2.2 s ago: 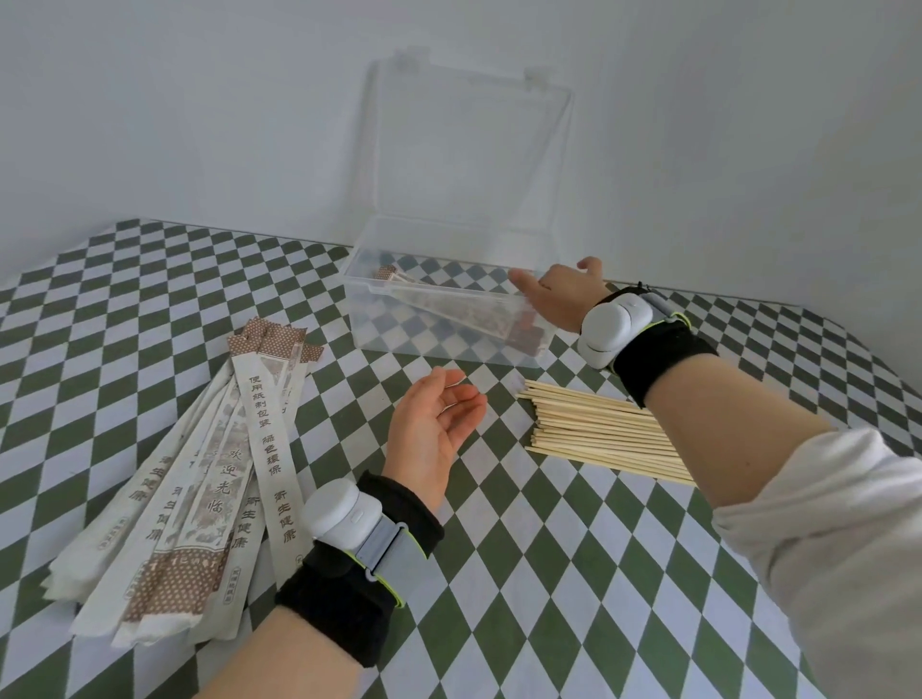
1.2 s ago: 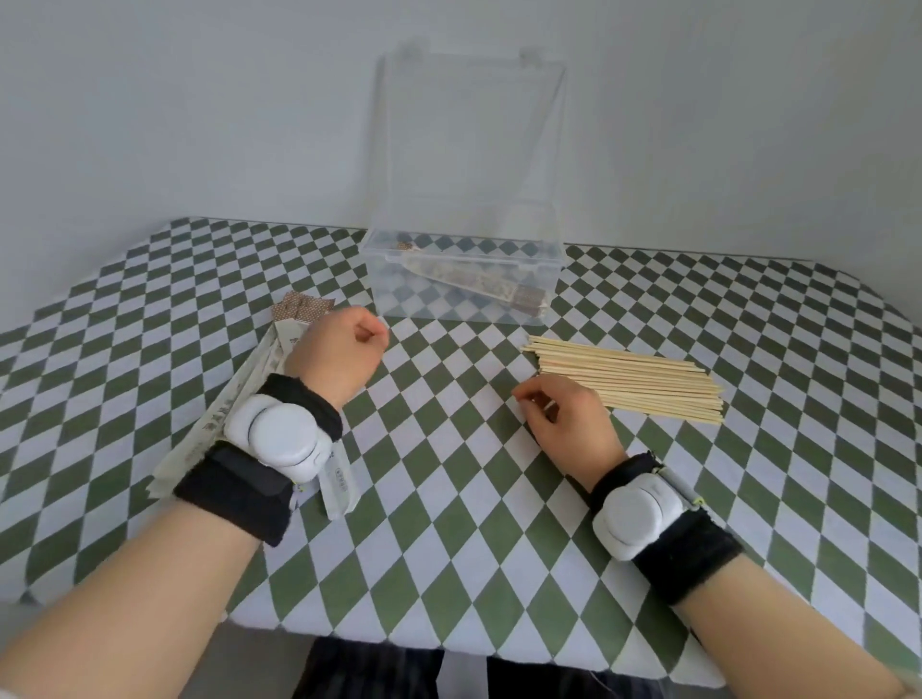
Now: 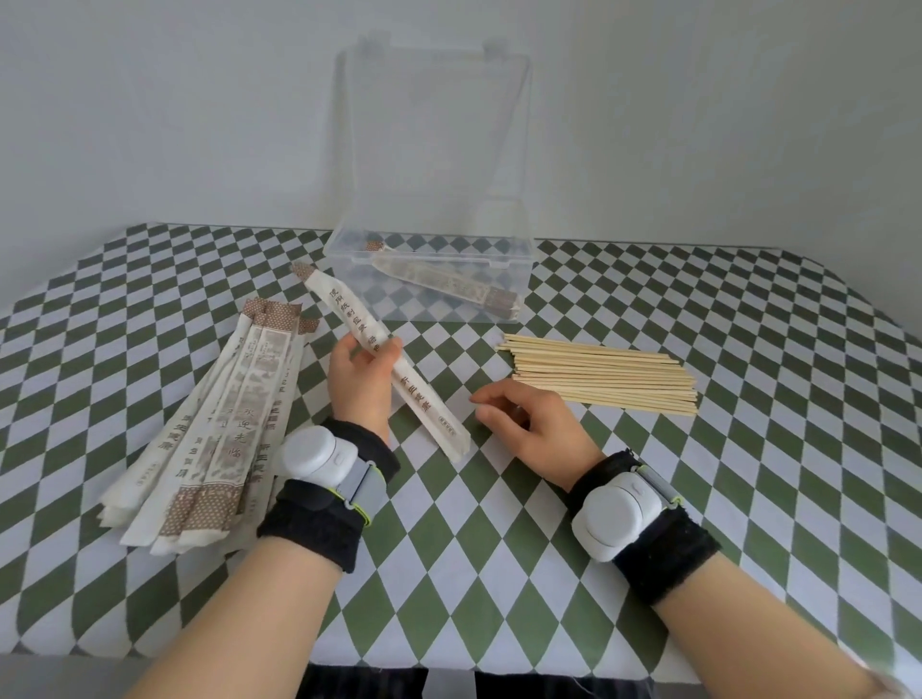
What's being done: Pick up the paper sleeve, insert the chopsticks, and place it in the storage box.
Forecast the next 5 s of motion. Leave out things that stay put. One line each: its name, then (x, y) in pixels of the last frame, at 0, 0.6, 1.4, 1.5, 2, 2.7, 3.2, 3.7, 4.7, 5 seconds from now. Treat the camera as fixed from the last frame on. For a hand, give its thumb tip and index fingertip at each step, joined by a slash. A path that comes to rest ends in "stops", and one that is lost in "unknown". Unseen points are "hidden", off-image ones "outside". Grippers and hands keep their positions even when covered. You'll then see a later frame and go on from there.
printed paper chopstick sleeve: (382, 357) (399, 328) (372, 333) (377, 331) (387, 332) (362, 339) (358, 339) (351, 339) (352, 345) (349, 347)
pair of wooden chopsticks: hidden hidden hidden hidden hidden (572, 399) (584, 409) (553, 410) (560, 398) (560, 393)
left hand: (399, 343)/(381, 334) (435, 348)/(444, 333) (410, 347)/(409, 342) (419, 341)/(421, 337) (419, 334)/(430, 341) (411, 344)/(408, 336) (408, 343)/(405, 338) (403, 344)/(402, 336) (395, 339)/(396, 335) (391, 340)/(392, 335)
right hand: (477, 406)/(467, 399) (485, 405)/(476, 383) (473, 410)/(469, 398) (476, 412)/(473, 395) (482, 409)/(481, 392) (581, 390)/(578, 388) (573, 403)/(573, 396) (528, 392)/(523, 392) (543, 402)/(525, 372) (557, 401)/(533, 364)

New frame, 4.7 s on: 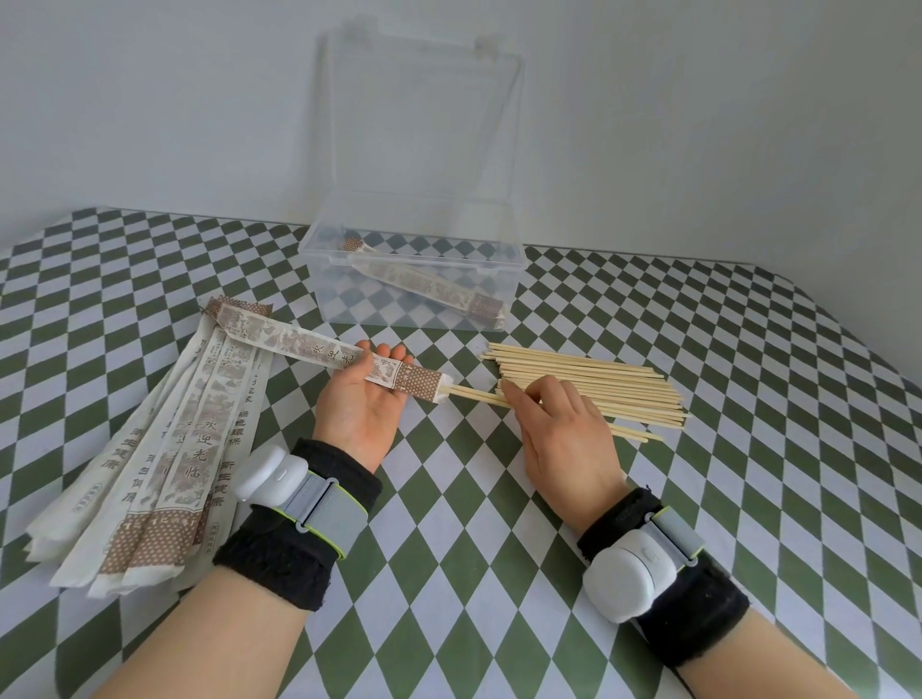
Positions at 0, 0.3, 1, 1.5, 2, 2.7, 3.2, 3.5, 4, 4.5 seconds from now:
printed paper chopstick sleeve: (329, 353) (325, 355) (328, 351) (362, 343) (346, 337) (356, 341) (363, 346) (376, 344) (397, 348) (407, 345)
pair of wooden chopsticks: (547, 412) (548, 407) (530, 404) (527, 405) (501, 391) (491, 388) (486, 387) (493, 391) (503, 401) hidden
left hand: (374, 346)/(376, 342) (370, 346)/(372, 342) (377, 345)/(376, 341) (423, 357)/(419, 341) (406, 353)/(406, 338) (410, 355)/(410, 344) (408, 354)/(412, 344) (417, 354)/(421, 345) (433, 359)/(438, 348) (441, 364)/(446, 351)
right hand: (530, 416)/(512, 384) (544, 415)/(521, 377) (536, 415)/(513, 377) (530, 421)/(510, 380) (524, 396)/(526, 390) (537, 402)/(519, 394) (528, 395)/(509, 385) (522, 400)/(508, 415) (508, 403)/(499, 412) (503, 412)/(495, 416)

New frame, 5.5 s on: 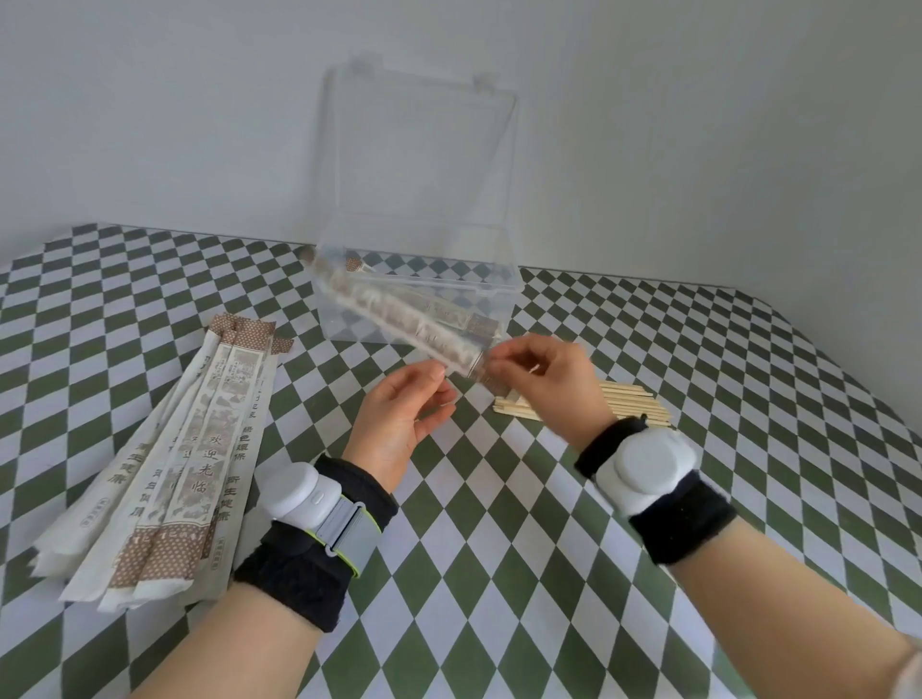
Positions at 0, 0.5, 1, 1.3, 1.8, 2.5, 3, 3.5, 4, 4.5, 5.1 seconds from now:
printed paper chopstick sleeve: (408, 323) (419, 265) (426, 305) stops
printed paper chopstick sleeve: (213, 451) (213, 451) (213, 451) (213, 451) (219, 456) (234, 424) (264, 337) (388, 375) (382, 378) (389, 345) (356, 348)
left hand: (441, 367)/(450, 363) (394, 355)/(417, 358) (385, 353)/(412, 357) (392, 356)/(414, 357) (260, 367)/(257, 354) (262, 407)/(214, 410) (295, 301)/(298, 307) (383, 340)/(389, 346) (369, 342)/(378, 350) (423, 363)/(435, 363) (400, 357)/(405, 359)
right hand: (491, 361)/(485, 357) (490, 264)/(479, 266) (480, 221)/(470, 266) (481, 376)/(470, 374) (481, 425)/(468, 419) (486, 427)/(469, 425) (484, 426)/(467, 426) (477, 414)/(462, 425) (457, 447)/(453, 428) (486, 416)/(478, 405) (561, 411)/(556, 411)

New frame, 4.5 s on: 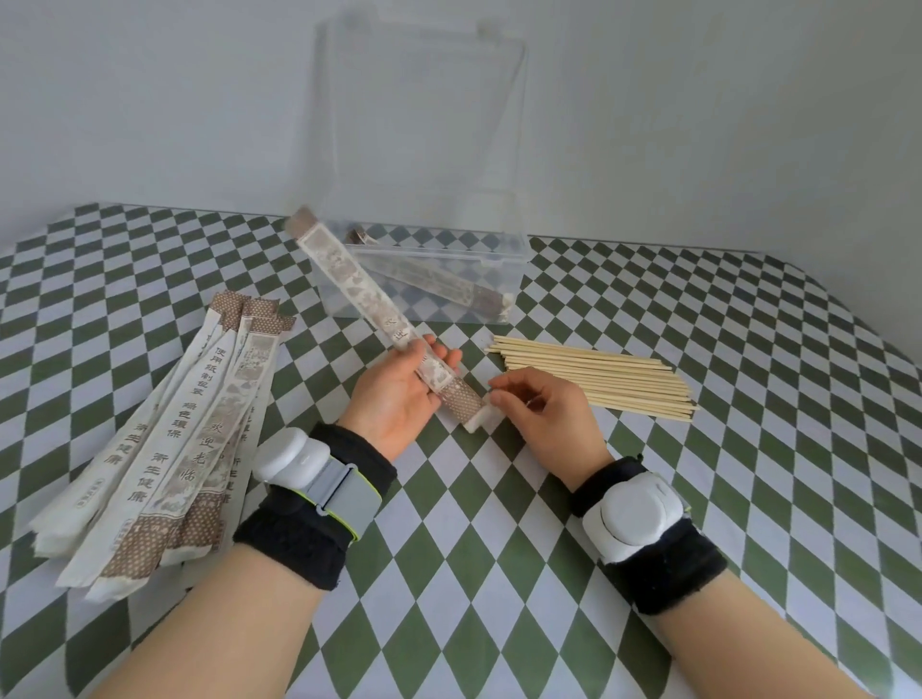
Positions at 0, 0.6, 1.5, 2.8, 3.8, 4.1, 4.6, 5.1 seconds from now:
printed paper chopstick sleeve: (388, 320) (355, 325) (345, 328) (382, 321) (355, 314) (373, 315) (366, 313) (376, 314)
pair of wooden chopsticks: hidden (580, 398) (561, 409) (547, 408) (528, 381) (526, 390) (515, 382) (512, 382)
left hand: (427, 339)/(438, 338) (403, 333)/(407, 335) (396, 331)/(398, 327) (445, 344)/(450, 333) (425, 336)/(427, 325) (443, 344)/(444, 331) (438, 340)/(437, 326) (443, 341)/(444, 330)
right hand: (494, 393)/(485, 382) (574, 387)/(569, 387) (525, 391)/(519, 389) (516, 404)/(503, 358) (536, 375)/(533, 388) (526, 387)/(511, 380) (532, 383)/(519, 390) (524, 385)/(515, 396)

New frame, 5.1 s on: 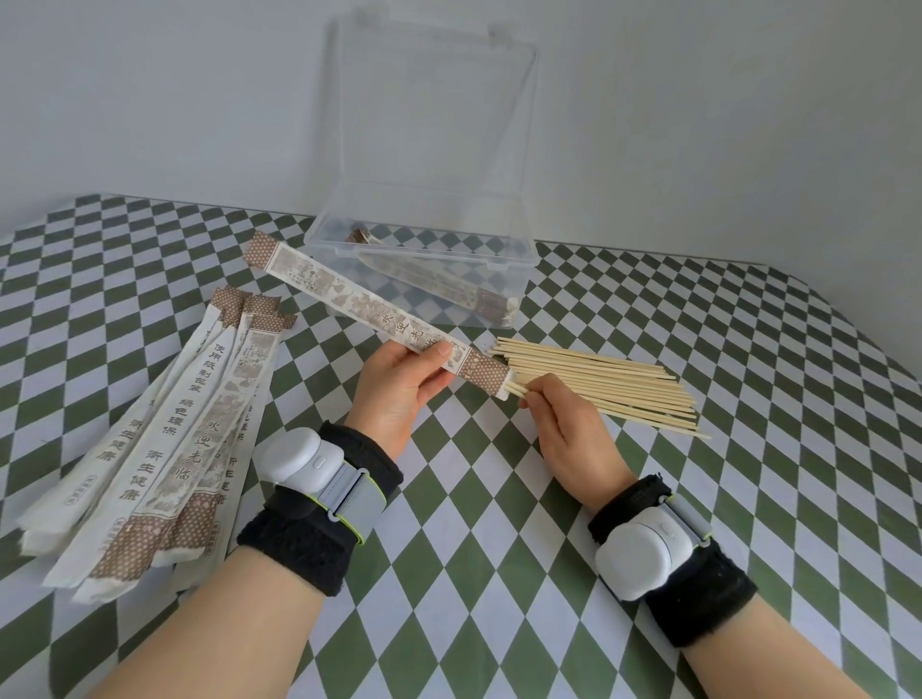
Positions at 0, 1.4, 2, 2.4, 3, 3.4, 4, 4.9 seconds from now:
printed paper chopstick sleeve: (379, 314) (403, 318) (440, 221) (432, 273) stops
printed paper chopstick sleeve: (200, 445) (200, 445) (200, 445) (200, 445) (200, 445) (200, 445) (201, 408) (392, 366)
left hand: (446, 344)/(447, 332) (470, 362)/(470, 346) (406, 329)/(421, 327) (399, 324)/(420, 325) (394, 325)/(403, 327) (274, 317)/(283, 312) (236, 363)/(210, 382) (394, 336)/(392, 329)
right hand: (527, 391)/(517, 402) (494, 399)/(491, 376) (517, 234)/(522, 229) (479, 225)/(515, 289) (506, 309)/(493, 318) (524, 397)/(504, 393) (523, 400)/(503, 393) (491, 407)/(479, 410)

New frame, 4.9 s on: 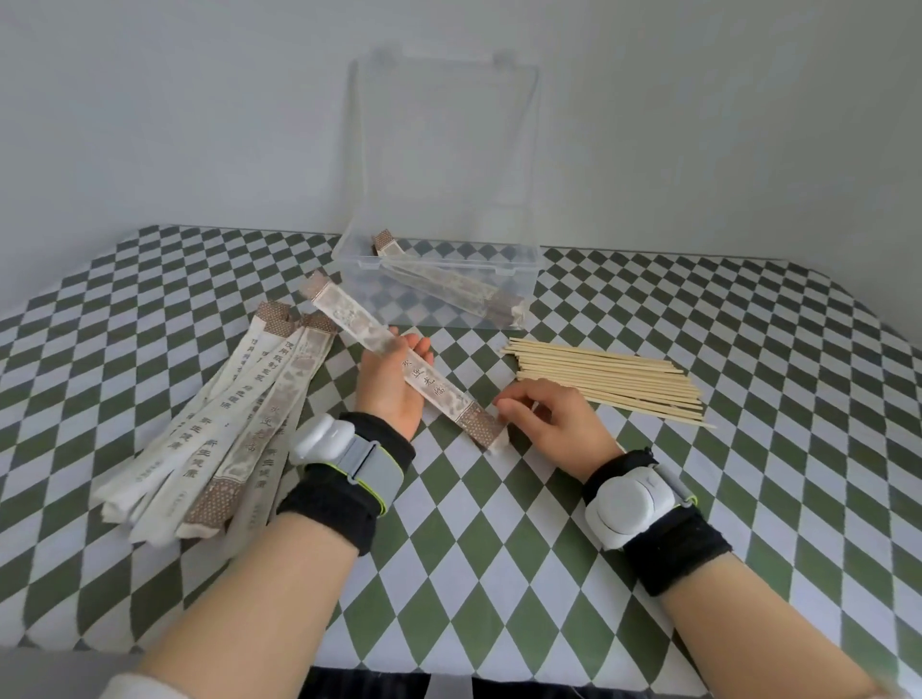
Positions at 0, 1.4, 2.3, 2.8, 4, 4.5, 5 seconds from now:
printed paper chopstick sleeve: (406, 362) (372, 329) (369, 340) (373, 334) (388, 324) (404, 312) (382, 312)
pair of wooden chopsticks: hidden (581, 413) (584, 425) (579, 424) (582, 426) (580, 423) (545, 401)
left hand: (411, 338)/(408, 331) (422, 341)/(412, 319) (425, 347)/(409, 329) (435, 350)/(413, 327) (451, 356)/(433, 324) (491, 371)/(494, 359) (475, 358)/(476, 345)
right hand: (499, 400)/(489, 403) (549, 389)/(555, 386) (523, 415)/(523, 411) (516, 405)/(508, 397) (525, 398)/(512, 385) (519, 393)/(517, 355) (528, 385)/(520, 380)

